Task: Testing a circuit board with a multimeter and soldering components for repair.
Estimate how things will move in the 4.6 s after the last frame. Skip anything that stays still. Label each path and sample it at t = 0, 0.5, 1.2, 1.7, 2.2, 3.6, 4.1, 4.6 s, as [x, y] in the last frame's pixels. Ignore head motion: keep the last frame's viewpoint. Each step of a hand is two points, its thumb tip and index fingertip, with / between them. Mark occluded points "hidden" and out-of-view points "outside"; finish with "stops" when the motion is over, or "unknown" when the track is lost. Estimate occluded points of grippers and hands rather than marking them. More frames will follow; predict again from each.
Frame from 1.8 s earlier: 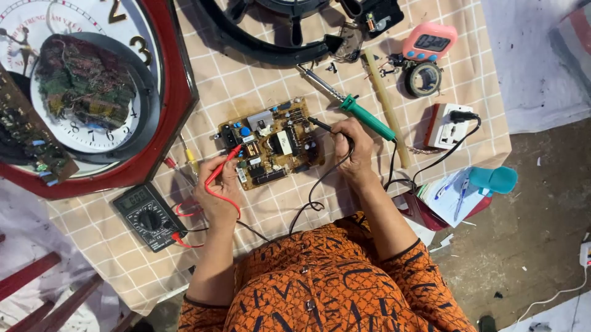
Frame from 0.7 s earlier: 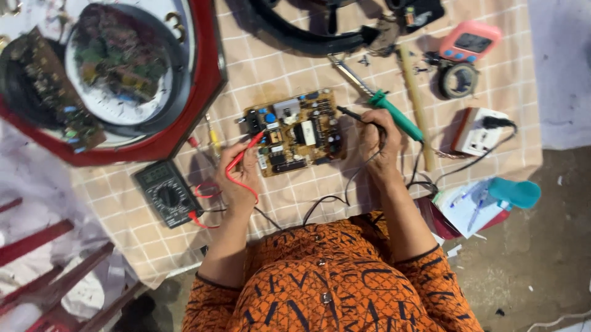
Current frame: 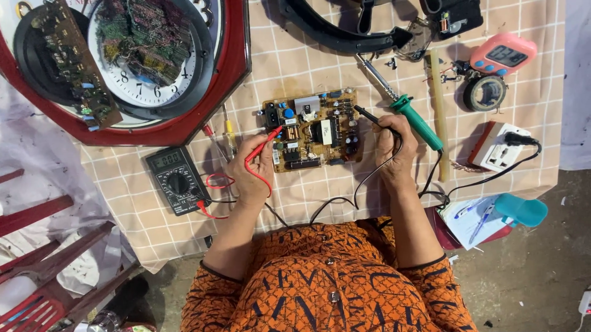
red multimeter probe: [268, 138] [270, 136] [267, 139] [261, 140] [262, 144] [253, 144] [249, 129] [257, 131]
left hand: [270, 140]/[269, 139] [270, 141]/[270, 138] [264, 144]/[263, 142] [261, 144]/[259, 143] [265, 146]/[265, 145] [254, 146]/[250, 146] [252, 129]/[250, 126] [264, 134]/[259, 131]

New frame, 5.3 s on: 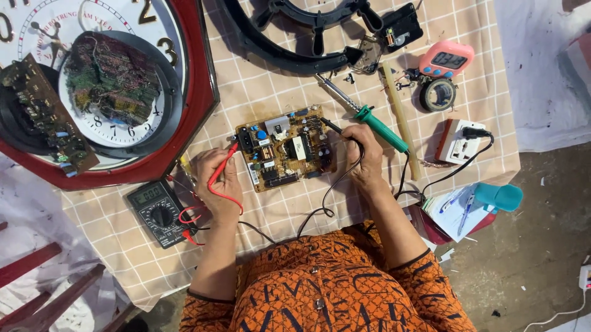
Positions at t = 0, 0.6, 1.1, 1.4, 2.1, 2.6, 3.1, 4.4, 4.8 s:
black multimeter probe: [336, 128] [344, 131] [351, 132] [347, 136] [334, 136] [338, 138] [340, 132] [337, 129] [342, 143]
right hand: [354, 140]/[342, 134] [350, 142]/[343, 136] [356, 143]/[347, 137] [356, 146]/[347, 139] [344, 146]/[342, 132] [345, 146]/[342, 131] [345, 138]/[343, 124] [350, 135]/[344, 127] [362, 145]/[356, 142]

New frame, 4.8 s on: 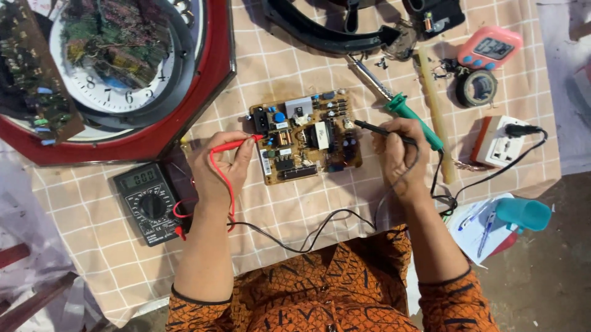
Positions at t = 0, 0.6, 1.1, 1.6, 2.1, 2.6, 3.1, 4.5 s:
left hand: [255, 138]/[249, 139] [249, 136]/[246, 138] [251, 136]/[246, 137] [255, 138]/[249, 138] [260, 144]/[255, 145] [263, 147]/[257, 147] stops
right hand: [399, 130]/[390, 129] [381, 126]/[373, 124] [384, 130]/[376, 128] [385, 129]/[377, 127] [411, 126]/[397, 128] [405, 128]/[391, 131] [401, 127]/[385, 131] [397, 128]/[385, 128]

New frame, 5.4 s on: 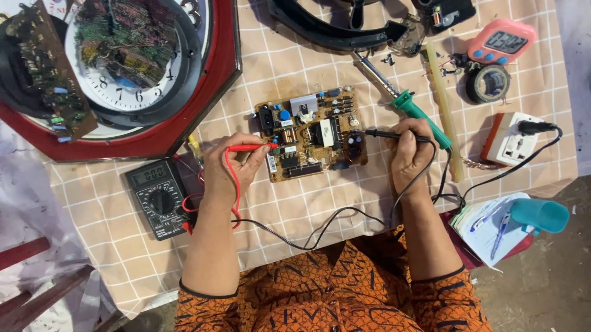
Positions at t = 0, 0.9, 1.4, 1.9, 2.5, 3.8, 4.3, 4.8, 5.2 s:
red multimeter probe: [256, 147] [260, 148] [261, 148] [257, 149] [255, 153] [265, 155] [263, 154] [257, 159] [261, 160]
black multimeter probe: [384, 135] [379, 136] [376, 134] [385, 145] [376, 141] [384, 142] [379, 141] [386, 151] [378, 148]
left hand: [270, 147]/[265, 147] [270, 148]/[267, 146] [272, 148]/[270, 146] [268, 151]/[264, 149] [271, 156]/[267, 152] [272, 160]/[272, 153] [276, 155]/[273, 153] [265, 161]/[261, 159] [273, 163]/[270, 158]
right hand: [410, 127]/[393, 132] [402, 129]/[389, 133] [401, 126]/[387, 130] [405, 143]/[395, 146] [402, 141]/[389, 140] [399, 143]/[389, 144] [401, 142]/[386, 141] [410, 149]/[393, 148] [400, 146]/[384, 145]

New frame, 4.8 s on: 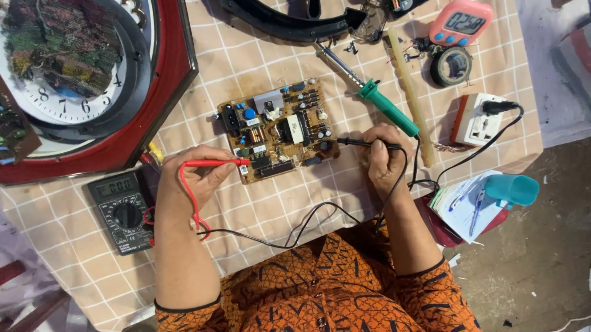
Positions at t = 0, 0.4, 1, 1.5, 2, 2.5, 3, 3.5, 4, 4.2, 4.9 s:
red multimeter probe: [224, 162] [230, 163] [234, 165] [233, 166] [234, 166] [236, 165] [230, 179] [236, 184] [238, 179] stops
black multimeter probe: [358, 142] [350, 139] [349, 141] [350, 140] [344, 142] [344, 144] [356, 148] [359, 161] [348, 159] [348, 158] [352, 156]
left hand: [234, 163]/[230, 161] [242, 165]/[238, 160] [246, 166]/[242, 162] [245, 166]/[242, 164] [247, 164]/[245, 163] [250, 163]/[246, 163] [242, 180]/[239, 177] [245, 179]/[241, 180] stops
right hand: [382, 138]/[366, 137] [371, 136]/[356, 136] [368, 138]/[355, 138] [369, 136]/[355, 135] [361, 142]/[350, 141] [354, 147]/[346, 146] [369, 142]/[356, 144] [375, 162]/[361, 161] [356, 168]/[350, 168] [356, 167]/[349, 169] [369, 164]/[355, 162]

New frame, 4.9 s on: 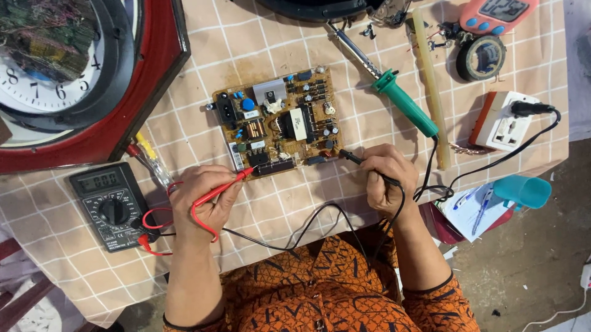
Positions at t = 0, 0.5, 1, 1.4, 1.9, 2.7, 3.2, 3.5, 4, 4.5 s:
red multimeter probe: [232, 181] [228, 183] [223, 188] [229, 186] [226, 185] [226, 188] [228, 187] [228, 186] [223, 195] [212, 198]
black multimeter probe: [357, 160] [354, 161] [357, 162] [357, 166] [342, 167] [341, 165] [345, 173] [337, 173] [334, 172] [363, 161]
left hand: [240, 178]/[236, 181] [237, 177]/[233, 180] [233, 184]/[229, 186] [236, 184]/[232, 187] [234, 180]/[230, 183] [236, 184]/[231, 186] [236, 185]/[231, 186] [238, 184]/[233, 186] [234, 189]/[226, 192] [220, 189]/[214, 200]
right hand: [376, 171]/[360, 167] [374, 170]/[357, 165] [387, 169]/[367, 166] [379, 171]/[363, 169] [358, 182]/[348, 177] [369, 177]/[350, 176] [368, 184]/[349, 184] [358, 182]/[344, 184] [353, 178]/[342, 181] [389, 170]/[376, 171]

